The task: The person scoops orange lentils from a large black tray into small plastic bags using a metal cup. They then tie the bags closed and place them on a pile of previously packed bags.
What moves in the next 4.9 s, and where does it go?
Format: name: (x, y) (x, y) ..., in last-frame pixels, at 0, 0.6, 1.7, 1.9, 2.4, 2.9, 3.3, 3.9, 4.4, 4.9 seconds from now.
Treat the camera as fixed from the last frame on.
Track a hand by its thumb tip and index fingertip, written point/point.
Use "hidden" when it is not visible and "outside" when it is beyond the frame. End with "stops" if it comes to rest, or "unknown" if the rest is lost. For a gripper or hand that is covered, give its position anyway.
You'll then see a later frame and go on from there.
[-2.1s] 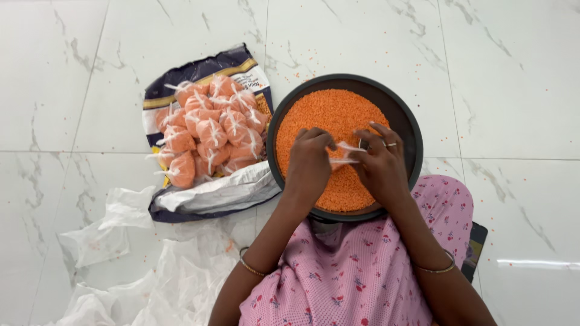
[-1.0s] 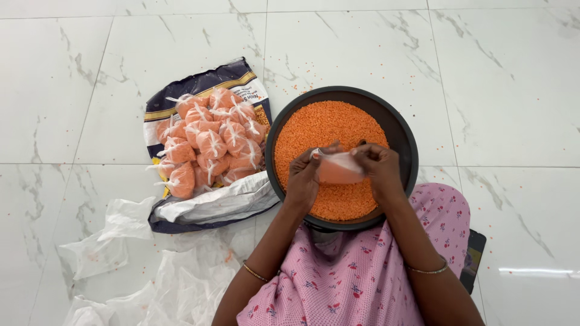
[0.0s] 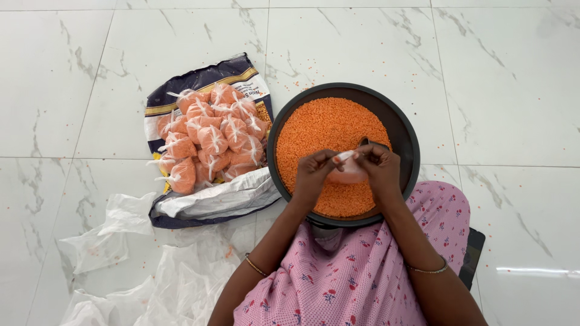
small plastic bag of lentils: (347, 169) (345, 176) (339, 173) (342, 174) (346, 178) (350, 163) (353, 170) (216, 156) (207, 171) (207, 171)
left hand: (338, 160)/(342, 161) (350, 175)/(352, 165) (342, 172)/(337, 173) (338, 165)/(335, 169) (339, 172)/(343, 167) (342, 173)/(344, 172) (354, 166)/(351, 168) (204, 134)/(205, 138) (171, 206)/(157, 207) (148, 309)/(140, 314)
right hand: (355, 155)/(354, 154) (348, 159)/(349, 156) (343, 169)/(342, 162) (343, 171)/(345, 168) (347, 162)/(350, 163) (369, 143)/(373, 145) (357, 159)/(359, 162) (355, 151)/(358, 157) (364, 150)/(365, 155) (361, 150)/(362, 157)

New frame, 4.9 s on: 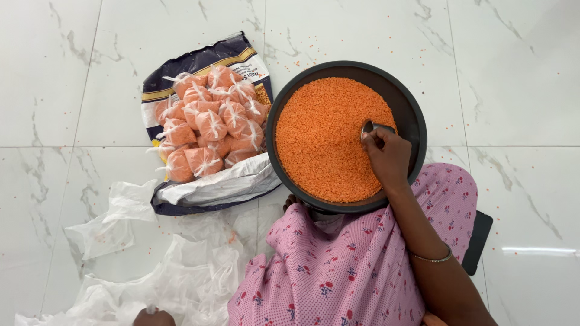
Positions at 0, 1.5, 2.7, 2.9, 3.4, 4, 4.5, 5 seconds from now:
small plastic bag of lentils: (152, 306) (344, 147) (329, 126) (328, 125) (323, 118) (322, 128) (319, 120) (338, 117)
small metal cup: (379, 131) (379, 131) (378, 133) (374, 129) (355, 144) (348, 153) (348, 150) (402, 112)
left hand: (159, 296)/(152, 301) (338, 151)/(333, 135) (318, 150)/(315, 121) (317, 149)/(316, 122) (318, 138)/(312, 123) (314, 149)/(317, 125) (319, 141)/(315, 121) (330, 128)/(325, 95)
right hand: (365, 135)/(366, 142) (357, 150)/(351, 140) (367, 126)/(388, 110) (367, 126)/(381, 121) (347, 150)/(344, 144) (337, 169)/(339, 141) (341, 166)/(347, 136) (379, 125)/(405, 84)

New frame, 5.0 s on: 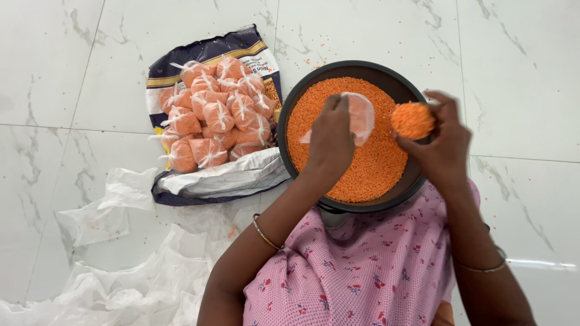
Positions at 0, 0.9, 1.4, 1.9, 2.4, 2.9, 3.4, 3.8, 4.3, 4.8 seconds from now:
small plastic bag of lentils: (354, 120) (366, 138) (358, 129) (350, 134) (360, 135) (353, 149) (348, 162) (352, 160) (345, 161) (354, 165)
small metal cup: (413, 122) (413, 98) (388, 142) (391, 145) stops
left hand: (345, 131)/(343, 96) (360, 135)/(360, 125) (334, 131)/(343, 125) (318, 142)/(323, 141) (337, 128)/(331, 103) (335, 135)/(344, 127) (342, 145)/(332, 136) (347, 153)/(346, 153) (337, 145)/(337, 151) (356, 158)/(357, 153)
right hand: (394, 132)/(425, 94) (392, 114)/(375, 95) (385, 147)/(383, 102) (377, 130)/(378, 122) (393, 124)/(388, 117) (373, 133)/(371, 132) (349, 160)/(346, 143) (360, 146)/(359, 142) (354, 151)/(354, 146) (361, 151)/(359, 144)

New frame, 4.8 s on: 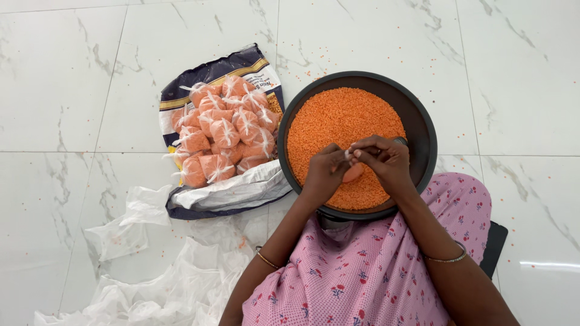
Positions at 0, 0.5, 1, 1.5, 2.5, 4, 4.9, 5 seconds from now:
left hand: (353, 161)/(354, 156) (344, 154)/(350, 147) (346, 153)/(350, 146) (347, 154)/(349, 150) (349, 156)/(350, 150) (343, 159)/(336, 162) (349, 167)/(349, 165) (354, 169)/(352, 167)
right hand: (358, 154)/(355, 147) (352, 156)/(359, 141) (353, 154)/(358, 143) (354, 153)/(358, 140) (355, 157)/(366, 143) (352, 161)/(353, 150) (353, 155)/(354, 158) (354, 152)/(357, 155)

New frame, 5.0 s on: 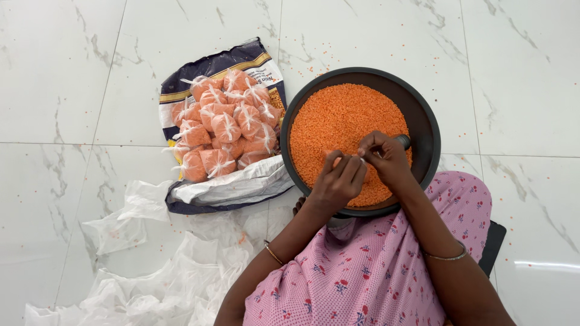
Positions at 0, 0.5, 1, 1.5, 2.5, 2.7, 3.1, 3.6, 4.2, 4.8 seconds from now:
small plastic bag of lentils: (362, 168) (363, 153) (363, 170) (235, 137) (202, 142) stops
empty translucent plastic bag: hidden hidden hidden hidden hidden hidden (112, 286) (356, 137) (365, 136) (385, 142)
small metal cup: (399, 143) (399, 143) (399, 143) (382, 145) (387, 147) (389, 147) (388, 145) (395, 142) stops
left hand: (358, 166)/(357, 164) (360, 174)/(363, 170) (360, 165)/(363, 160) (214, 123)/(217, 128) (153, 292)/(135, 293) (142, 285)/(129, 285) (87, 268)/(80, 270) (344, 127)/(343, 114) (333, 130)/(324, 135) (364, 145)/(347, 136)
right hand: (359, 149)/(362, 152) (374, 132)/(381, 136) (366, 152)/(369, 154) (374, 148)/(382, 141) (372, 154)/(389, 132) (373, 153)/(388, 135) (372, 154)/(387, 134) (354, 156)/(362, 130) (402, 125)/(397, 134) (424, 123)/(420, 137)

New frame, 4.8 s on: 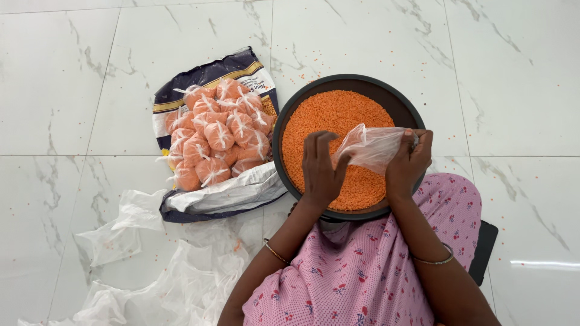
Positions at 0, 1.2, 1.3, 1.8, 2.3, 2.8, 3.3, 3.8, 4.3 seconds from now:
empty translucent plastic bag: (373, 148) (368, 142) (365, 141) (352, 137) (354, 131) (339, 140) (349, 130) (334, 123) (331, 120)
small metal cup: (383, 147) (383, 147) (383, 147) (383, 147) (383, 147) (383, 147) (380, 144) (376, 141) (358, 148)
left hand: (354, 151)/(338, 142) (348, 154)/(340, 125) (340, 149)/(334, 125) (333, 145)/(328, 121) (322, 137)/(317, 118) (336, 146)/(336, 139) (348, 150)/(341, 146) (326, 144)/(323, 129) (327, 145)/(326, 125)
right hand: (411, 129)/(406, 142) (402, 122)/(398, 146) (405, 120)/(401, 145) (374, 134)/(381, 123) (373, 142)/(387, 112) (377, 138)/(400, 117) (376, 132)/(386, 124) (371, 150)/(387, 135) (348, 160)/(353, 150)

